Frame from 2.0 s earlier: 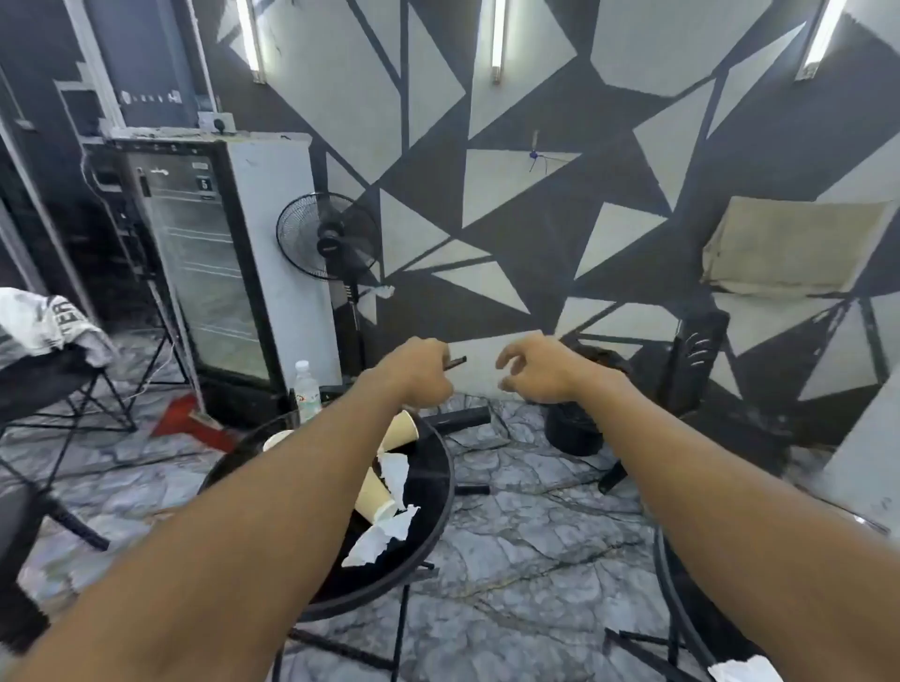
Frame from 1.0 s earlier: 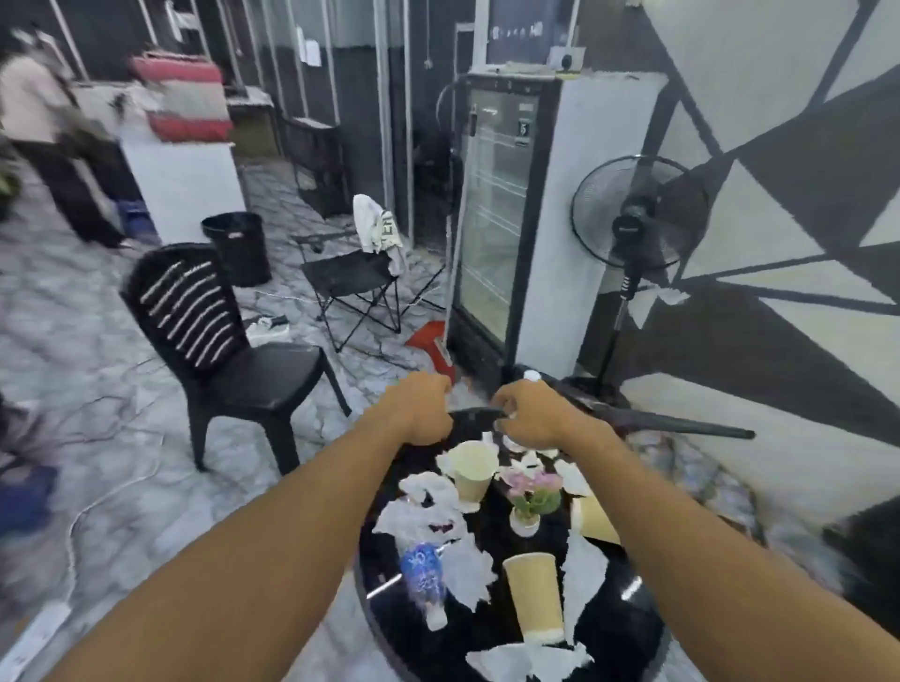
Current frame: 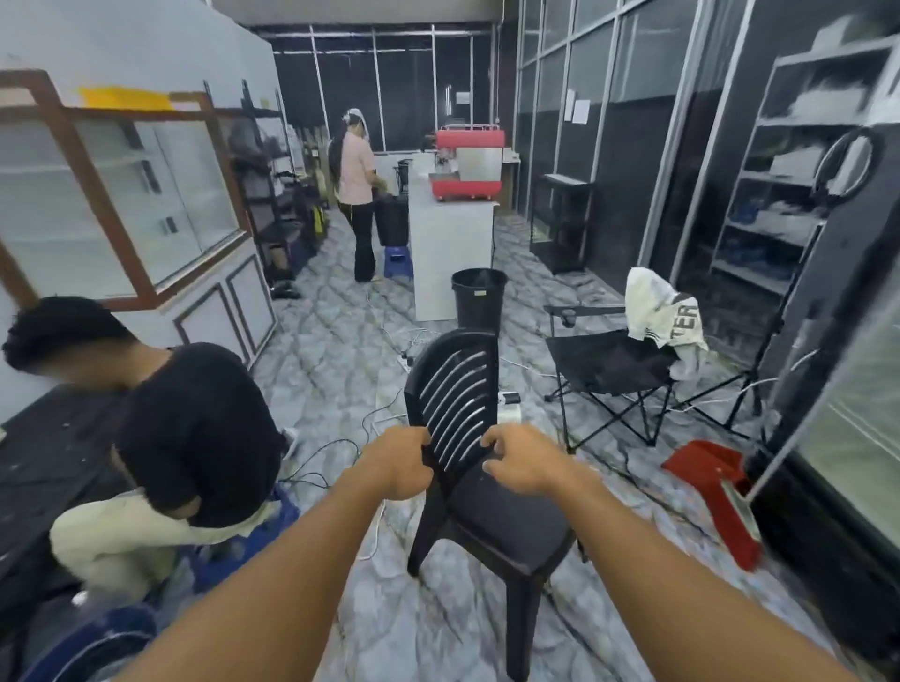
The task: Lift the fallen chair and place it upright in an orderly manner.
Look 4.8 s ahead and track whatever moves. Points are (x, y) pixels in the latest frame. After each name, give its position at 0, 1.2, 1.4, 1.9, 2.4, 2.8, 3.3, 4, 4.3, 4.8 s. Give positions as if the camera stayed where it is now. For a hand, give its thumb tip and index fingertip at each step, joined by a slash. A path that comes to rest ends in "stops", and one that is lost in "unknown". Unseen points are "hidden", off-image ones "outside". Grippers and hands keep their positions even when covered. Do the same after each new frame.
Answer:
black plastic chair: (481, 492) (486, 447) (520, 471) (524, 533) (503, 633) outside outside outside outside outside
left hand: (427, 467)/(425, 446) (469, 323)/(473, 321) (514, 346)/(554, 334) (563, 446)/(600, 432) (527, 552)/(543, 513) outside outside outside unknown
right hand: (486, 463)/(483, 444) (448, 360)/(459, 358) (512, 376)/(522, 372) (559, 491)/(596, 513) (507, 609)/(540, 644) outside unknown

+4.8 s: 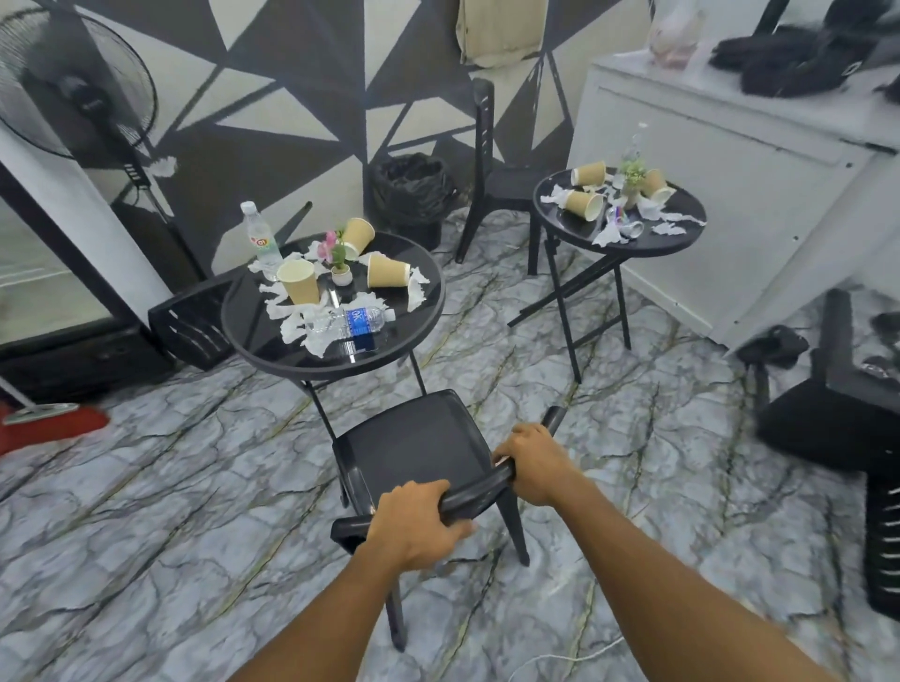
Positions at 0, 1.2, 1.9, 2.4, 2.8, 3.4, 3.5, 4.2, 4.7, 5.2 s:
black plastic chair: (422, 464) (438, 401) stops
black plastic chair: (194, 321) (194, 321) (194, 321) (194, 321) (194, 321) (194, 321) (194, 321) (273, 279) (262, 251) (255, 208)
left hand: (476, 514)/(450, 509) (613, 279)/(604, 271) (548, 203)/(536, 198) (455, 180)/(445, 178) (392, 172)/(393, 174) (314, 188)/(316, 193) (306, 198)/(304, 203) (289, 264)/(273, 277) (287, 243)/(279, 248) (287, 199)/(274, 201)
right hand: (508, 475)/(494, 467) (657, 280)/(640, 270) (569, 194)/(557, 191) (475, 171)/(465, 171) (409, 162)/(400, 167) (321, 176)/(321, 183) (307, 184)/(308, 181) (286, 261)/(270, 272) (286, 242)/(274, 246) (286, 200)/(271, 199)

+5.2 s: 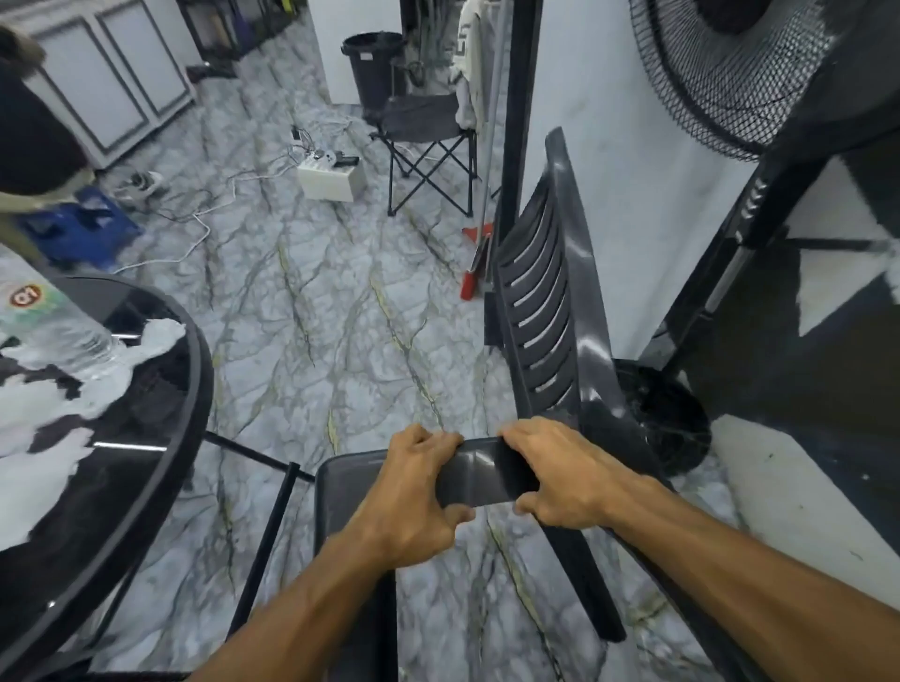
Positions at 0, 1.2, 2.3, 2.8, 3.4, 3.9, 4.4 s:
black plastic chair: (541, 422) outside (552, 640) (522, 632) outside outside hidden
right hand: (506, 510)/(507, 458) outside (700, 484)/(696, 509) (652, 428)/(628, 456) outside unknown

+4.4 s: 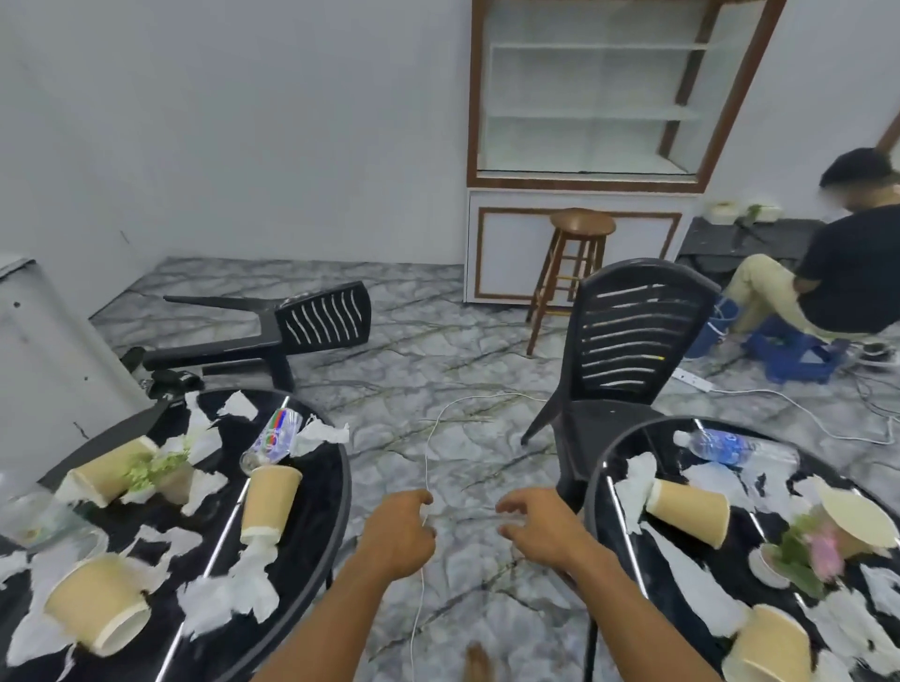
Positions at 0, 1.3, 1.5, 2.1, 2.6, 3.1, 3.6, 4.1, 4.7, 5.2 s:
black plastic chair: (274, 335) (274, 335) (274, 335) (274, 335) (274, 335) (272, 330) (279, 293) (269, 283) (235, 248) (234, 237)
left hand: (432, 530)/(429, 498) (385, 243)/(379, 241) (351, 233)/(346, 232) (291, 250)/(282, 256) (274, 308)/(247, 308) (273, 317)/(245, 306) (259, 275)/(236, 278) (237, 283)/(227, 286) (203, 220)/(193, 228) (253, 187)/(235, 204)
right hand: (498, 527)/(496, 509) (404, 238)/(401, 237) (375, 229)/(370, 230) (303, 242)/(297, 244) (285, 298)/(275, 291) (297, 301)/(268, 293) (279, 251)/(255, 257) (263, 220)/(247, 230) (224, 187)/(200, 184) (219, 188)/(200, 189)

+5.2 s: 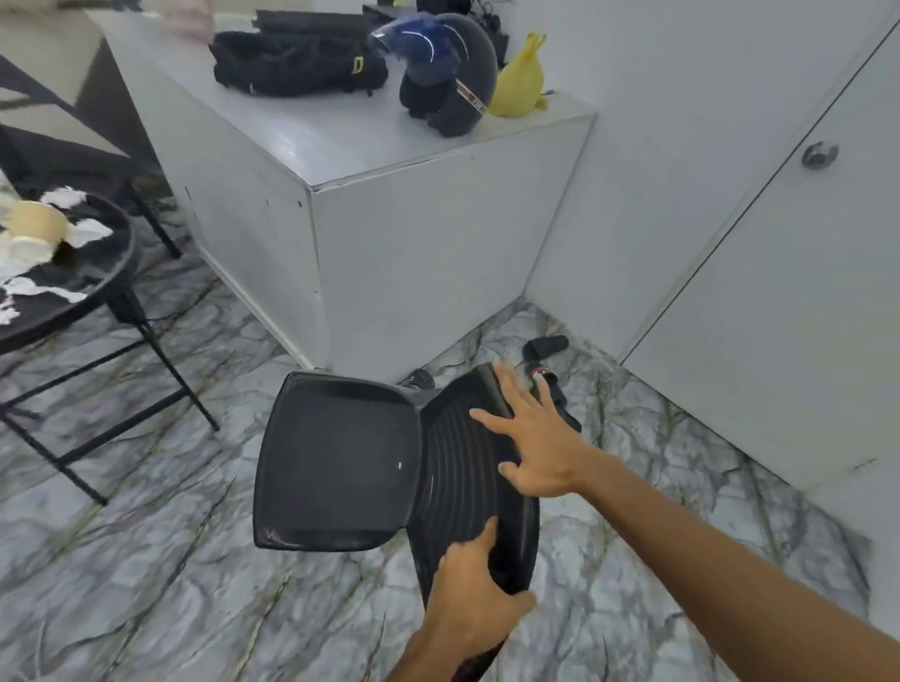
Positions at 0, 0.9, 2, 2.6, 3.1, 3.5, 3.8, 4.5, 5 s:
black plastic chair: (411, 478) (340, 505) (233, 491) (104, 450) (101, 442) (110, 444) (111, 440) (189, 473) (189, 473)
left hand: (537, 594)/(503, 516) (312, 520)/(314, 523) (129, 392)/(115, 387) (32, 488)/(31, 492) (24, 462)/outside (38, 448)/(22, 460) (42, 449)/(22, 466) outside outside
right hand: (500, 464)/(470, 405) (352, 434)/(351, 422) (184, 370)/(188, 355) (151, 422)/(153, 424) (124, 397)/(129, 396) (125, 406)/(125, 407) (126, 404)/(128, 407) outside outside

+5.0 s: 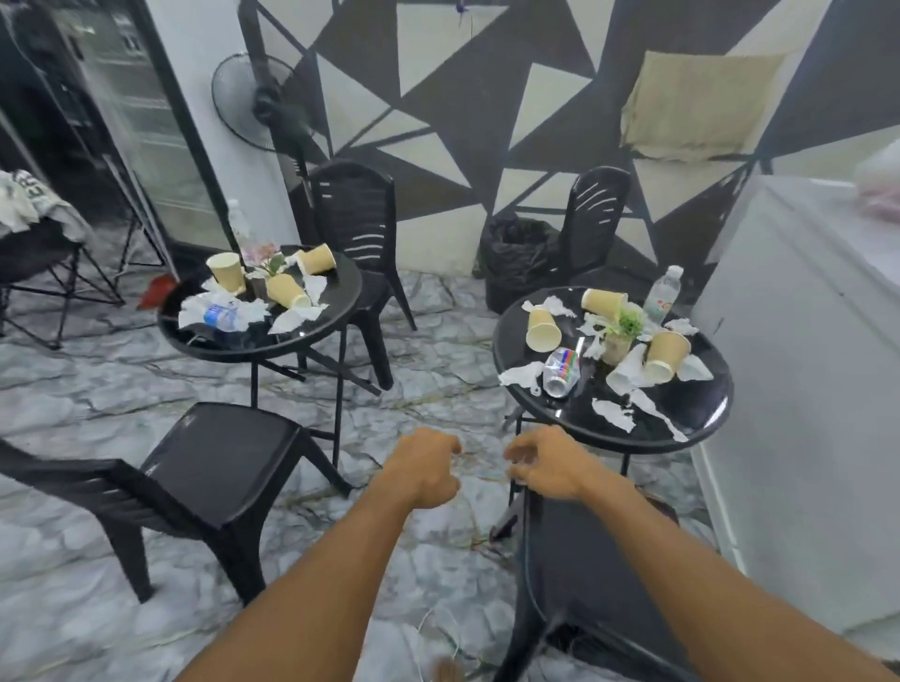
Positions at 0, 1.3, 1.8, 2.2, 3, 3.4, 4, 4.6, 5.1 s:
black plastic chair: (591, 239) (591, 239) (591, 239) (591, 239) (595, 232) (587, 238) (561, 251) (558, 269) (560, 269)
left hand: (456, 477)/(456, 443) (452, 228)/(454, 222) (497, 179)/(505, 178) (544, 159)/(554, 160) (604, 164)/(605, 163) (602, 171)/(602, 165) (581, 174)/(586, 168) (589, 191)/(590, 191) (582, 191)/(582, 189)
right hand: (507, 471)/(507, 459) (477, 220)/(478, 220) (515, 177)/(518, 178) (556, 157)/(559, 158) (595, 166)/(596, 169) (600, 169)/(602, 176) (568, 167)/(563, 176) (554, 197)/(556, 190) (560, 194)/(559, 195)

